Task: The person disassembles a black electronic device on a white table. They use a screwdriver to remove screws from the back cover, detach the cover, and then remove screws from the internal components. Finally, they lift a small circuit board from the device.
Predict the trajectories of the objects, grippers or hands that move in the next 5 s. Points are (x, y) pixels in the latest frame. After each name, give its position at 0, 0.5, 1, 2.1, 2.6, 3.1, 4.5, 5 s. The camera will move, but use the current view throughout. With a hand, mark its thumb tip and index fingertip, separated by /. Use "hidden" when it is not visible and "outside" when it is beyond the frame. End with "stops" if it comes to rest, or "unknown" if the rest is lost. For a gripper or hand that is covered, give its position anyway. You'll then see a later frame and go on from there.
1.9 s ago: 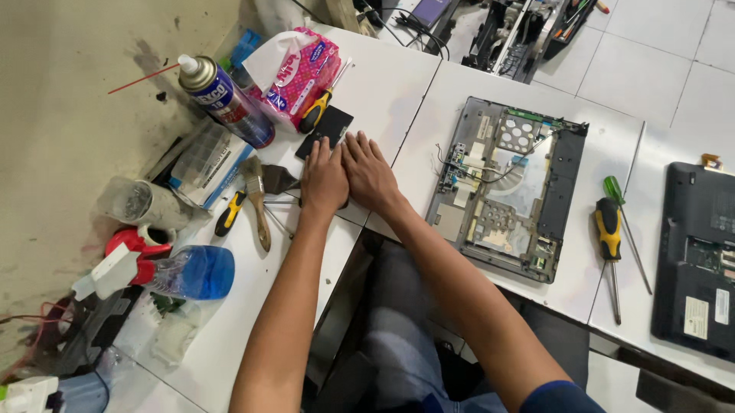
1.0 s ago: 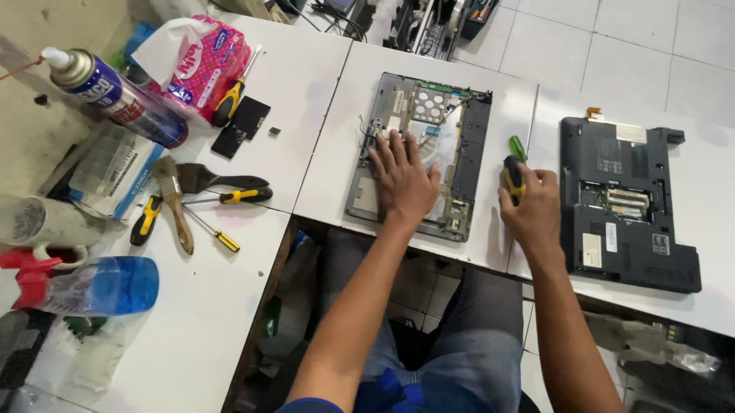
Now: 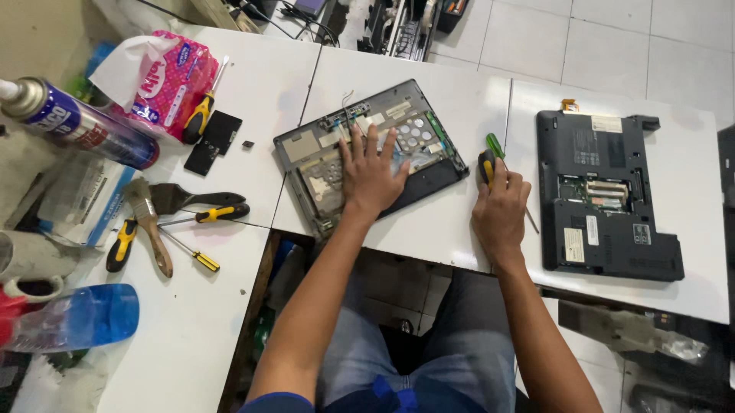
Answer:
left hand: (408, 164)/(393, 133) (413, 196)/(409, 154) (409, 192)/(410, 158) (412, 207)/(408, 162) (411, 194)/(403, 162) (371, 132)/(370, 130) (370, 130)/(368, 127) (355, 132)/(353, 107)

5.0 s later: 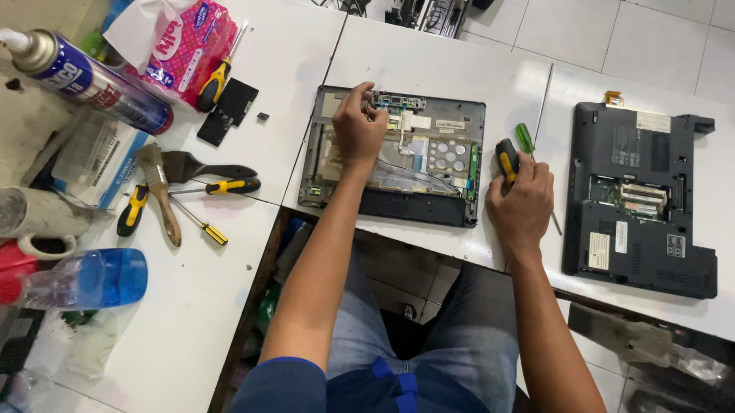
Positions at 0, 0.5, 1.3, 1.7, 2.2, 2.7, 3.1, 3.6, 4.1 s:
green-handled screwdriver: (528, 149) (530, 149) (533, 96) (481, 83) (478, 86) (497, 100) (484, 92) (479, 116) (474, 146)
left hand: (373, 113)/(374, 86) (390, 113)/(391, 97) (410, 118)/(398, 98) (403, 115)/(397, 91) (381, 109)/(384, 88) (398, 114)/(398, 98) (401, 118)/(402, 100) (394, 134)/(395, 109) (378, 137)/(376, 117)
right hand: (502, 180)/(520, 154) (502, 166)/(515, 147) (523, 94)/(534, 84) (471, 70)/(477, 76) (484, 77)/(481, 84) (505, 89)/(500, 98) (486, 80)/(489, 93) (485, 108)/(487, 113) (497, 141)/(482, 149)

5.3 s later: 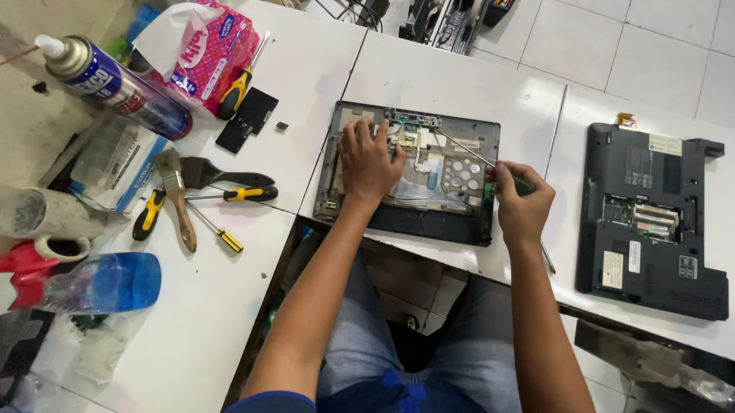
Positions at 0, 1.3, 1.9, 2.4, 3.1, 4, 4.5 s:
green-handled screwdriver: (490, 164) (467, 173) (467, 171) (468, 172) (511, 146) (488, 72) (485, 72)
left hand: (396, 148)/(385, 125) (396, 148)/(385, 121) (397, 149)/(386, 123) (396, 148)/(390, 126) (404, 152)/(410, 126) stops
right hand: (492, 164)/(493, 163) (477, 190)/(478, 177) (477, 193)/(478, 179) (479, 192)/(478, 178) (504, 146)/(518, 139) (486, 49)/(495, 68) (482, 46)/(496, 70)

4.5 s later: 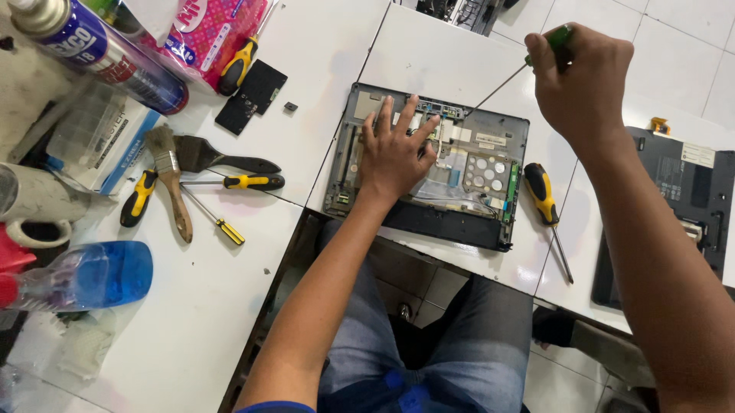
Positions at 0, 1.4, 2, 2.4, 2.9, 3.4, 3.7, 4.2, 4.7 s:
green-handled screwdriver: (527, 64) (493, 135) (489, 139) stops
left hand: (428, 145)/(437, 118) (425, 149)/(430, 126) (418, 143)/(410, 113) (419, 144)/(421, 116) stops
right hand: (529, 34)/(541, 63) (506, 153)/(507, 141) (496, 157)/(501, 146) stops

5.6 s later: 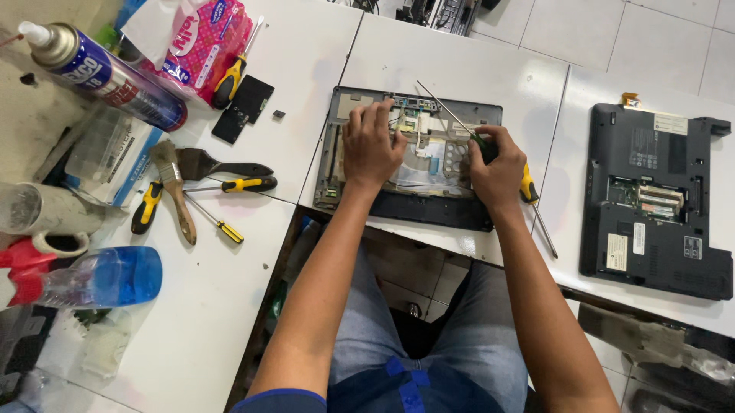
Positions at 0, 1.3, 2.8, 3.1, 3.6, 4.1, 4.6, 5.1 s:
green-handled screwdriver: (462, 124) (462, 124) (462, 123) (462, 124) (505, 76) (489, 73) (481, 75) (461, 68)
left hand: (395, 134)/(392, 102) (360, 126)/(373, 101) (380, 131)/(381, 114) (377, 129)/(384, 112) (413, 150)/(426, 120) (417, 151)/(426, 116) (416, 150)/(426, 116) (416, 141)/(420, 110)
right hand: (469, 140)/(475, 129) (469, 141)/(475, 130) (470, 140)/(476, 128) (468, 140)/(476, 128) (516, 57)/(514, 67) (495, 53)/(499, 60) (485, 56)/(491, 61) (455, 44)/(483, 57)

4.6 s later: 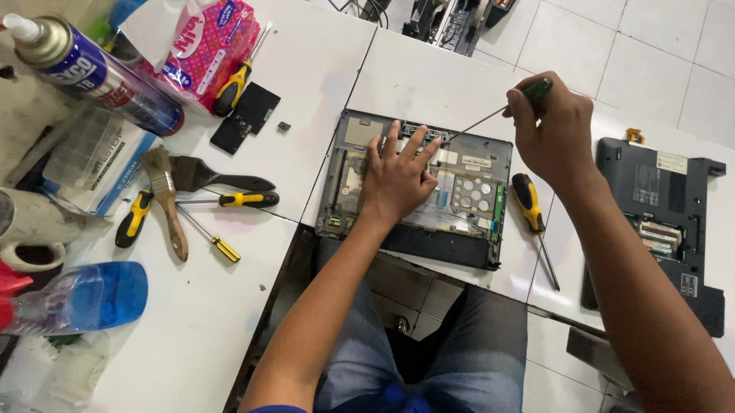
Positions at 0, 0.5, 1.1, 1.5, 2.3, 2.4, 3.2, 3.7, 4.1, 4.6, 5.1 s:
green-handled screwdriver: (505, 109) (483, 98) (493, 92) (502, 93) (508, 95) (501, 87) (504, 85) (504, 90) (493, 91) (497, 93) (485, 89)
left hand: (427, 174)/(439, 140) (427, 165)/(434, 134) (475, 126)/(481, 118) (478, 125)/(483, 117) (483, 122)/(490, 111) (481, 110)/(490, 108) (485, 114)/(487, 107) (488, 118)/(486, 111) (486, 124)/(489, 106) (490, 123)/(482, 117) (485, 120)/(472, 119)
right hand: (512, 90)/(517, 95) (479, 73)/(507, 90) (479, 73)/(501, 44) (510, 65)/(521, 81) (524, 70)/(523, 80) (512, 63)/(509, 77) (500, 70)/(504, 71) (504, 88)/(500, 53) (499, 91)/(490, 82) (486, 77)/(514, 65) (474, 75)/(498, 64)

